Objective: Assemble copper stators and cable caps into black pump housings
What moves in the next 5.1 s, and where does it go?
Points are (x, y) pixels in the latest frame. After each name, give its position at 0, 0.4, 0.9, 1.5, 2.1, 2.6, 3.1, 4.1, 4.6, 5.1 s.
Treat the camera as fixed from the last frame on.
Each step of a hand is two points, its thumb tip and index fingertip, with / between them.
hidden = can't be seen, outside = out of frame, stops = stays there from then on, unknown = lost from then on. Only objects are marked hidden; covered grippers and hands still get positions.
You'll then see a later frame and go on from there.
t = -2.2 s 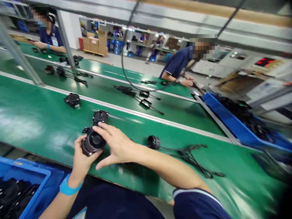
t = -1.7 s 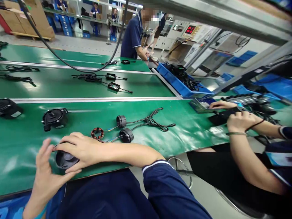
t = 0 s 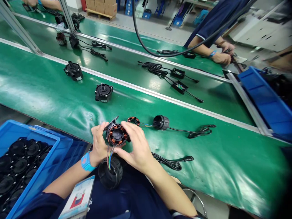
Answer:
black pump housing: (114, 134) (114, 132) (100, 117) (88, 123) (111, 137) (110, 136) (113, 136) (127, 139) hidden (276, 149)
copper-wound stator ring: (117, 134) (116, 134) (101, 117) (99, 119) (112, 134) hidden hidden hidden hidden hidden
black cap with cable: (110, 173) (110, 169) (106, 142) (126, 146) (122, 117) (113, 128) (113, 133) (123, 137) (266, 183) (275, 150)
left hand: (123, 145)/(103, 123) (123, 144)/(105, 119) (109, 125)/(85, 106) (108, 128)/(76, 116) (115, 143)/(109, 136) (108, 144)/(106, 138) unknown
right hand: (114, 148)/(122, 125) (111, 149)/(117, 126) (116, 186)/(115, 186) (118, 173)/(130, 127) (116, 129)/(120, 103) (113, 144)/(109, 117) (114, 152)/(104, 123) (116, 154)/(119, 111) (203, 173)/(195, 134) unknown

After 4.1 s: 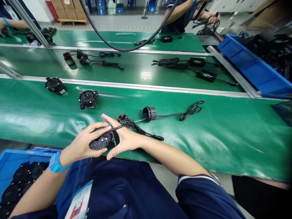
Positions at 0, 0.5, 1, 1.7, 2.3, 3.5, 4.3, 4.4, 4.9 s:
black pump housing: (105, 140) (169, 141) (217, 116) (245, 101) (240, 101) stops
black pump housing: (89, 99) (89, 99) (89, 99) (89, 99) (89, 99) (85, 100) (118, 123) (117, 123) (112, 120)
black cap with cable: (100, 139) (180, 144) (230, 114) (256, 99) (259, 95) stops
copper-wound stator ring: (123, 119) (123, 119) (123, 119) (123, 119) (123, 119) (126, 126) (121, 122) (120, 123) (114, 120)
black cap with cable: (149, 114) (149, 114) (149, 114) (149, 114) (150, 114) (144, 153) (117, 155) (117, 156) (113, 148)
left hand: (105, 145)/(110, 125) (106, 148)/(96, 126) (116, 145)/(118, 133) (116, 144)/(117, 133) (113, 126)/(113, 117) (106, 98)/(110, 90) (127, 132)/(112, 114) (127, 132)/(110, 112) (123, 125)/(100, 107)
right hand: (106, 156)/(102, 114) (179, 154)/(172, 117) unknown

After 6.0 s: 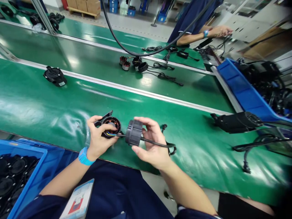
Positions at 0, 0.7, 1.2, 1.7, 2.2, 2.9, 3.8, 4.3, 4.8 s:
black cap with cable: (134, 133) (131, 121) (130, 139) (135, 133) (125, 134) (111, 123) (112, 122) (110, 126) (113, 130)
copper-wound stator ring: (126, 66) (126, 66) (126, 66) (126, 66) (126, 66) (126, 66) (126, 66) (163, 74) (165, 79)
copper-wound stator ring: (123, 61) (123, 61) (123, 61) (123, 61) (123, 61) (123, 61) (123, 61) (158, 71) (161, 76)
black cap with cable: (143, 67) (143, 67) (143, 67) (143, 67) (143, 67) (143, 67) (143, 67) (181, 74) (183, 77)
black cap with cable: (137, 61) (137, 61) (137, 61) (137, 61) (137, 61) (137, 61) (137, 61) (174, 69) (174, 72)
left hand: (118, 133)/(110, 129) (115, 137)/(107, 136) (108, 137)/(111, 131) (109, 137)/(115, 128) (107, 136)/(114, 133) (120, 134)/(113, 102) (108, 134)/(121, 119) (109, 132)/(117, 119) (105, 133)/(107, 130)
right hand: (132, 147)/(138, 123) (135, 132)/(127, 112) (130, 118)/(117, 119) (133, 111)/(130, 120) (127, 147)/(121, 124) (117, 112)/(109, 113) (121, 153)/(126, 115) (161, 77)/(166, 72) (162, 82)/(165, 79)

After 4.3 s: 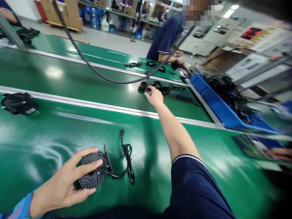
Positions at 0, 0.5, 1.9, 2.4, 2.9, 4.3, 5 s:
black pump housing: (94, 170) (98, 171) (166, 145) (240, 146) (236, 141) (230, 143) (230, 143)
black cap with cable: (90, 171) (97, 176) (168, 139) (243, 143) (240, 140) (242, 143) (242, 143)
copper-wound stator ring: (147, 91) (151, 94) (105, 126) (105, 126) (105, 126) (108, 126) (95, 154)
copper-wound stator ring: (142, 88) (146, 91) (92, 125) (92, 125) (92, 125) (99, 125) (94, 125)
black cap with cable: (164, 91) (166, 93) (124, 111) (124, 111) (124, 111) (125, 112) (125, 139)
black cap with cable: (157, 86) (158, 88) (115, 111) stops
left hand: (91, 178)/(100, 160) (84, 184)/(87, 179) (120, 178)/(125, 161) (122, 179)/(124, 164) (120, 177)/(122, 164) (109, 135)/(105, 130) (101, 164)/(100, 161)
right hand: (146, 93)/(150, 88) (148, 96)/(150, 93) (165, 157)/(179, 142) (223, 147)/(259, 149) (223, 144)/(249, 145) (136, 115)/(136, 107) (137, 142)/(134, 132)

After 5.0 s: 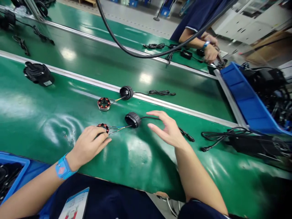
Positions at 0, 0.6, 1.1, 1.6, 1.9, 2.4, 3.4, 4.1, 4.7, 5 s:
copper-wound stator ring: (104, 104) (104, 104) (104, 104) (104, 104) (104, 104) (104, 104) (105, 105) (105, 119) (101, 121) (100, 120)
black cap with cable: (133, 120) (129, 117) (128, 117) (127, 117) (127, 117) (129, 119) (134, 125) stops
black cap with cable: (126, 92) (126, 92) (126, 92) (126, 92) (126, 92) (126, 92) (125, 90) (137, 111) (134, 113) (131, 112)
left hand: (108, 138)/(107, 135) (109, 134)/(110, 134) (109, 134)/(109, 134) (109, 130)/(110, 129) (107, 130)/(109, 130) (105, 119)/(106, 115) (110, 103)/(110, 102) (103, 131)/(103, 123) (102, 130)/(99, 125) (93, 122)/(90, 109)
right hand: (145, 125)/(144, 115) (114, 125)/(118, 128) (117, 129)/(117, 129) (114, 129)/(115, 129) (114, 129)/(114, 129) (116, 119)/(114, 116) (113, 101)/(113, 102) (149, 115)/(150, 115) (158, 115)/(154, 112) (164, 110)/(165, 106)

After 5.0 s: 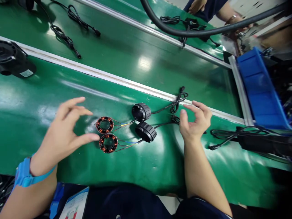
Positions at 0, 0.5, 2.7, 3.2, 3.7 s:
pair of stators with wired caps: outside outside outside outside (138, 37)
left hand: (99, 135)/(91, 114) (16, 103)/outside unknown

